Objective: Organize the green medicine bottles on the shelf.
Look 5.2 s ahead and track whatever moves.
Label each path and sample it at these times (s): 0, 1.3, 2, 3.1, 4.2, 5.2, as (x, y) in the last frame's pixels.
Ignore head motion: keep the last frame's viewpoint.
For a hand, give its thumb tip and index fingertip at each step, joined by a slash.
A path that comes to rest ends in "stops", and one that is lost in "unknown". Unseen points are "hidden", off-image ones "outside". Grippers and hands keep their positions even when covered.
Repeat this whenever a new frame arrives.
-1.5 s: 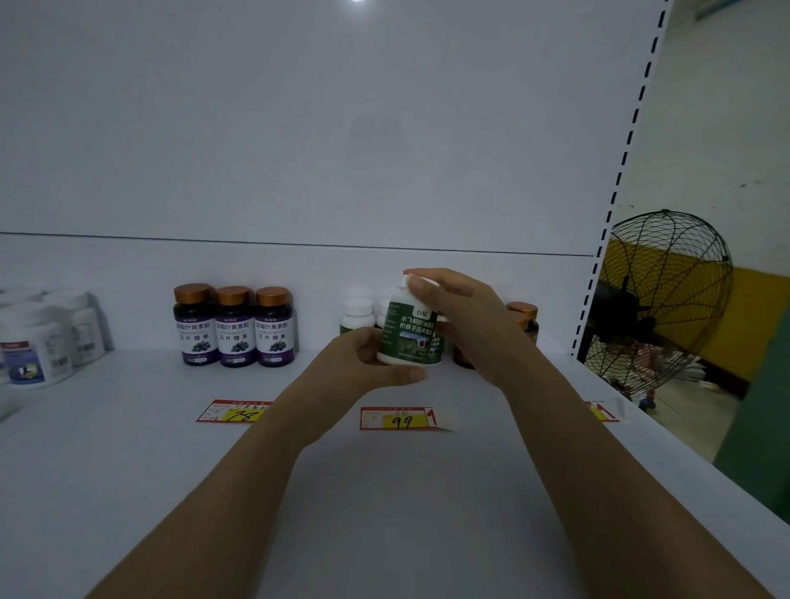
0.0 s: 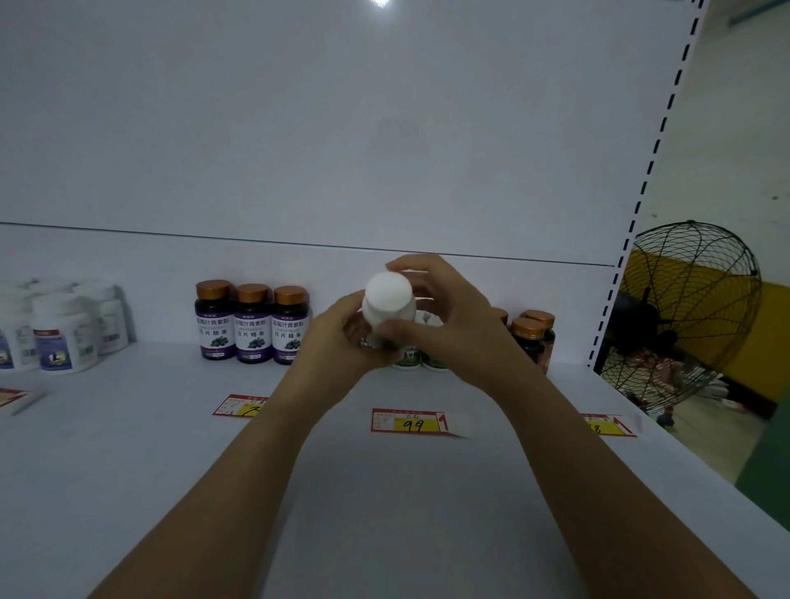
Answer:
white bottle with green label: (388, 309) (432, 345) (420, 368) stops
white bottle with green label: (374, 322) (374, 322) (354, 332) (378, 342) (371, 347) (372, 331)
left hand: (402, 348)/(392, 288) (439, 408)/(392, 359) (432, 431)/(375, 367) (414, 391)/(399, 371) (406, 396)/(387, 368) (405, 382)/(393, 348)
right hand: (378, 324)/(385, 270) (430, 322)/(441, 303) (351, 302)/(360, 290) (388, 290)/(392, 305) (390, 298)/(379, 299) (402, 294)/(387, 284)

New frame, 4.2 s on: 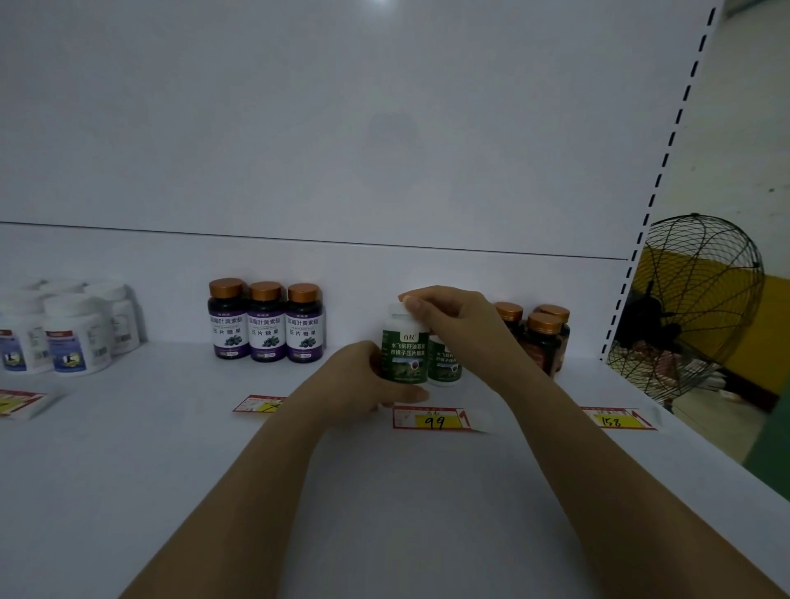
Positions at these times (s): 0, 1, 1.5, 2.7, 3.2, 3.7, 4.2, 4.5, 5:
white bottle with green label: (405, 345) (407, 328) (417, 324) (425, 326) (390, 311) (440, 343) (438, 346) (429, 350) (384, 316)
left hand: (428, 392)/(406, 364) (427, 378)/(413, 344) (437, 371)/(424, 335) (436, 372)/(427, 338) (392, 330)/(379, 278) (428, 323)/(443, 356) (431, 345)/(439, 364) (432, 396)/(429, 361) (373, 425)/(334, 358)
right hand: (411, 295)/(398, 296) (422, 290)/(406, 280) (436, 288)/(421, 273) (430, 294)/(419, 272) (382, 336)/(375, 277) (421, 288)/(417, 323) (418, 296)/(417, 319) (413, 302)/(415, 305) (377, 282)/(387, 278)

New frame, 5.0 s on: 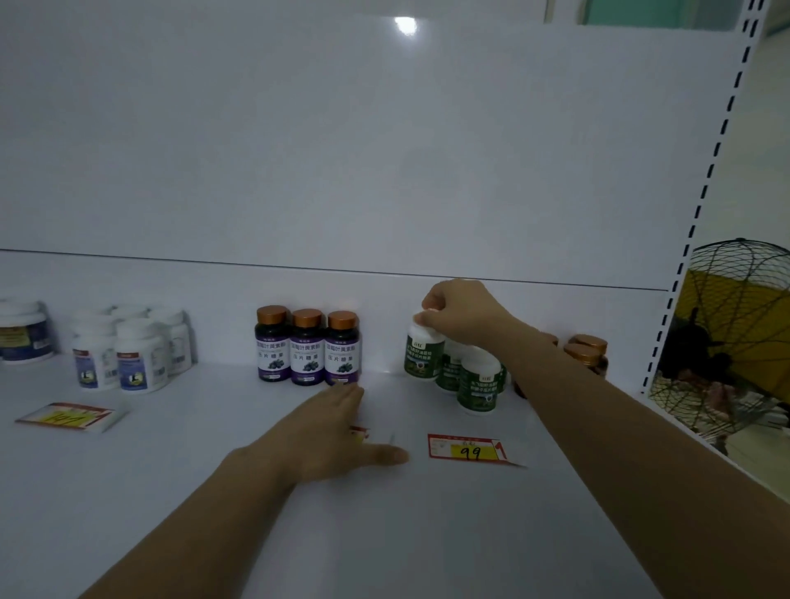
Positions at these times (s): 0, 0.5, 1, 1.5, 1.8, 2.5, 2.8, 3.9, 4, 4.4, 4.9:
white bottle with green label: (425, 348) (409, 363) (423, 358) stops
white bottle with green label: (452, 368) (452, 368) (445, 365) (458, 301) (459, 332) (455, 379) (455, 379) (452, 364) (453, 364) (446, 365) (454, 372)
left hand: (411, 454)/(371, 385) (404, 463)/(368, 388) (404, 464)/(367, 389) (408, 427)/(362, 361) (458, 423)/(421, 343) (459, 436)/(458, 400) (463, 433)/(460, 397) (469, 417)/(461, 383) (466, 414)/(455, 381) (463, 413)/(446, 372) (467, 419)/(437, 373)
right hand: (414, 312)/(422, 307) (409, 327)/(428, 331) (442, 339)/(441, 330) (452, 271)/(451, 252) (443, 283)/(447, 276) (453, 320)/(451, 337) (451, 318)/(449, 336) (453, 316)/(449, 318) (441, 319)/(448, 318) (441, 331)/(442, 314) (442, 324)/(446, 315)

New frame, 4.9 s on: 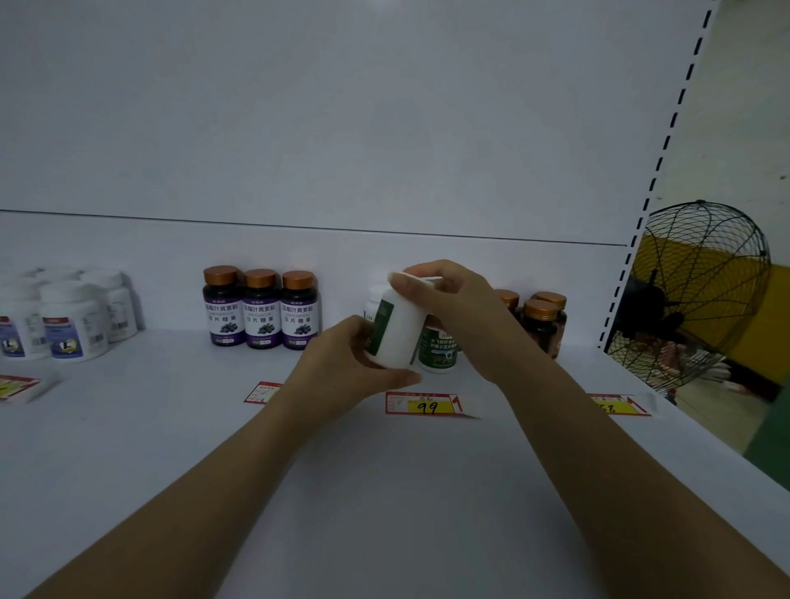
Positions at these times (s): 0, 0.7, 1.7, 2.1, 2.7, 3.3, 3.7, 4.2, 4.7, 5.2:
white bottle with green label: (400, 321) (401, 319) (361, 316) (393, 315) (388, 330) (421, 253) (413, 298) (411, 312) stops
white bottle with green label: (449, 320) (449, 320) (449, 320) (449, 320) (449, 320) (449, 320) (449, 320) (449, 320) (443, 301) hidden
left hand: (421, 372)/(392, 328) (420, 375)/(408, 333) (367, 333)/(356, 275) (395, 337)/(403, 333) (397, 380)/(396, 332) (465, 402)/(408, 343) (470, 419)/(410, 359) (469, 422)/(412, 361) (470, 421)/(411, 360) (465, 361)/(433, 308)
right hand: (395, 276)/(402, 269) (402, 277)/(390, 271) (360, 342)/(362, 284) (405, 276)/(393, 288) (395, 328)/(388, 283) (422, 217)/(424, 204) (415, 271)/(422, 266) (443, 262)/(441, 264) (441, 285)/(456, 285) (435, 203)/(442, 213)

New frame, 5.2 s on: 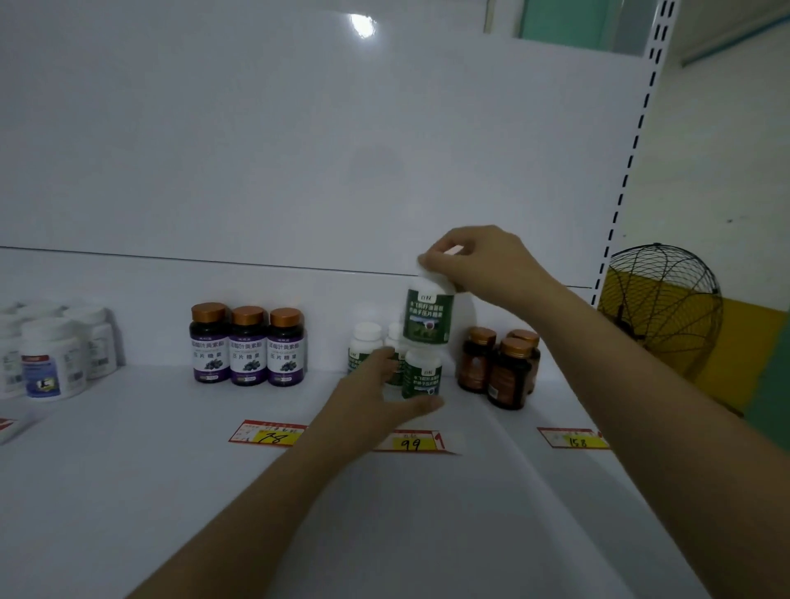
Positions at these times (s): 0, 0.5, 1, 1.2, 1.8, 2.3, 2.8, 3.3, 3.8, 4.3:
white bottle with green label: (430, 305) (395, 362) (399, 363) (400, 363) (400, 364) (397, 367) (399, 364) (401, 363) (409, 365) (405, 370)
left hand: (447, 400)/(416, 348) (410, 412)/(402, 383) (414, 411)/(402, 376) (414, 415)/(401, 377) (415, 410)/(401, 371) (419, 403)/(403, 364) (420, 410)/(402, 366) (424, 404)/(403, 362) (425, 410)/(415, 373) (421, 413)/(415, 371)
right hand: (419, 253)/(425, 260) (412, 315)/(396, 319) (415, 316)/(398, 316) (415, 319)/(397, 317) (403, 320)/(398, 316) (402, 322)/(394, 313) (405, 320)/(394, 309) (408, 325)/(396, 308) (422, 325)/(401, 330) (418, 332)/(398, 323)

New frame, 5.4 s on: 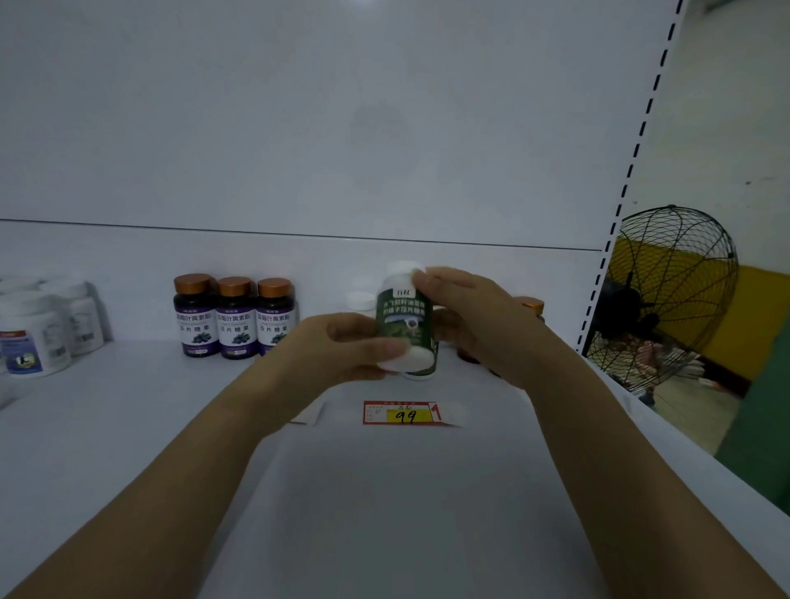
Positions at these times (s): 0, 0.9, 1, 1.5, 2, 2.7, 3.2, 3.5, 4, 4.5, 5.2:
white bottle with green label: (405, 319) (391, 330) (397, 337) (438, 258) (438, 317) stops
brown bottle with orange cap: (496, 328) (496, 328) (496, 328) (496, 328) (496, 328) (496, 328) (496, 328) (496, 328) (596, 348) (674, 319) (678, 333)
left hand: (400, 347)/(401, 329) (397, 386)/(392, 330) (402, 393)/(400, 337) (452, 436)/(412, 350) (447, 445)/(407, 369) (447, 443)/(405, 370) (456, 442)/(415, 353) (551, 421)/(484, 339) (619, 437)/(525, 371) (581, 362)/(527, 332) (586, 370)/(562, 353)
right hand: (411, 277)/(393, 284) (398, 312)/(389, 277) (393, 310)/(392, 286) (432, 224)/(434, 208) (430, 291)/(439, 287) (428, 277)/(438, 288) (516, 272)/(519, 278) (558, 291)/(553, 277) (502, 310)/(517, 306) (548, 265)/(550, 290) (561, 293)/(532, 288)

